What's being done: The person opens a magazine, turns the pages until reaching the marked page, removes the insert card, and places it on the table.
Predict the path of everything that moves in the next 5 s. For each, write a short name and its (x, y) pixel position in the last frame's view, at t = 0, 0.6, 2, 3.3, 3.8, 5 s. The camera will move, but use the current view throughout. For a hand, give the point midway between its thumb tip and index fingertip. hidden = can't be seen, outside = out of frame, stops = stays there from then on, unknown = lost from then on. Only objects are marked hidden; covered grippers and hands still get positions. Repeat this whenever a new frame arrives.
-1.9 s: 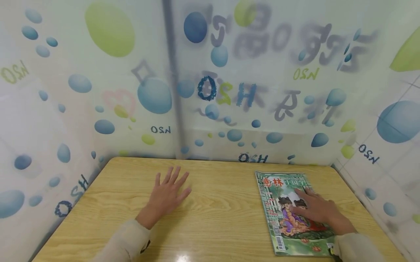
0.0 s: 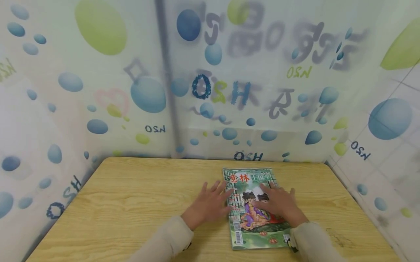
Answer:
green illustrated magazine: (255, 207) (247, 207) (232, 207) stops
left hand: (230, 198) (230, 206) (212, 207) (208, 207) unknown
right hand: (253, 194) (245, 194) (244, 210) (250, 223) (249, 221) (249, 217)

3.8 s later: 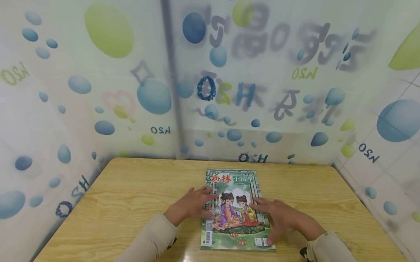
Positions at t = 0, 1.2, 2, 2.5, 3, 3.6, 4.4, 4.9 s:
green illustrated magazine: (234, 207) (234, 208) (234, 208) (234, 208) (234, 208) (232, 208) (222, 207) (219, 207)
right hand: (254, 223) (254, 219) (256, 208) (260, 190) (258, 210) (256, 225) stops

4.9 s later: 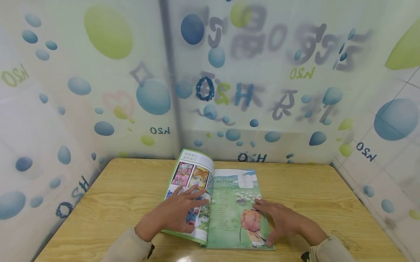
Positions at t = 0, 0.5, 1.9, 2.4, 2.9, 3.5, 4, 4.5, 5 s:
left hand: (198, 213) (197, 214) (207, 218) (211, 229) (211, 225) (216, 214) (220, 219) (217, 222) (214, 226)

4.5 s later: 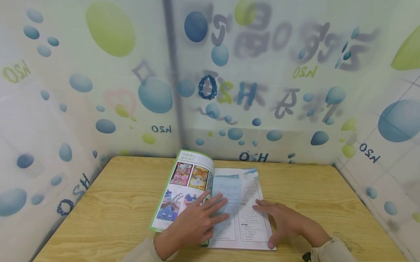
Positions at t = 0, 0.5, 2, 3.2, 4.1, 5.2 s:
left hand: (219, 222) (215, 226) (210, 223) (212, 226) (217, 221) (220, 227)
right hand: (255, 225) (255, 226) (255, 226) (253, 220) (250, 204) (257, 194)

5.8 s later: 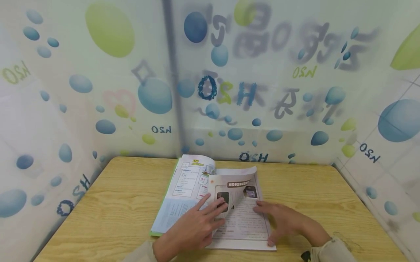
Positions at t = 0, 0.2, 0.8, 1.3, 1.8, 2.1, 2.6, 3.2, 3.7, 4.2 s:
left hand: (215, 228) (215, 229) (214, 230) (212, 224) (211, 220) (209, 221) (208, 221) (206, 221) (210, 223) (213, 229)

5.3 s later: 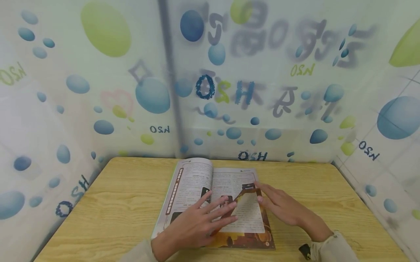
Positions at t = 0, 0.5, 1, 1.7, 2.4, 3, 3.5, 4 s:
left hand: (224, 225) (217, 224) (213, 231) (212, 224) (209, 218) (207, 218) stops
right hand: (253, 189) (251, 204) (253, 226) (253, 227) unknown

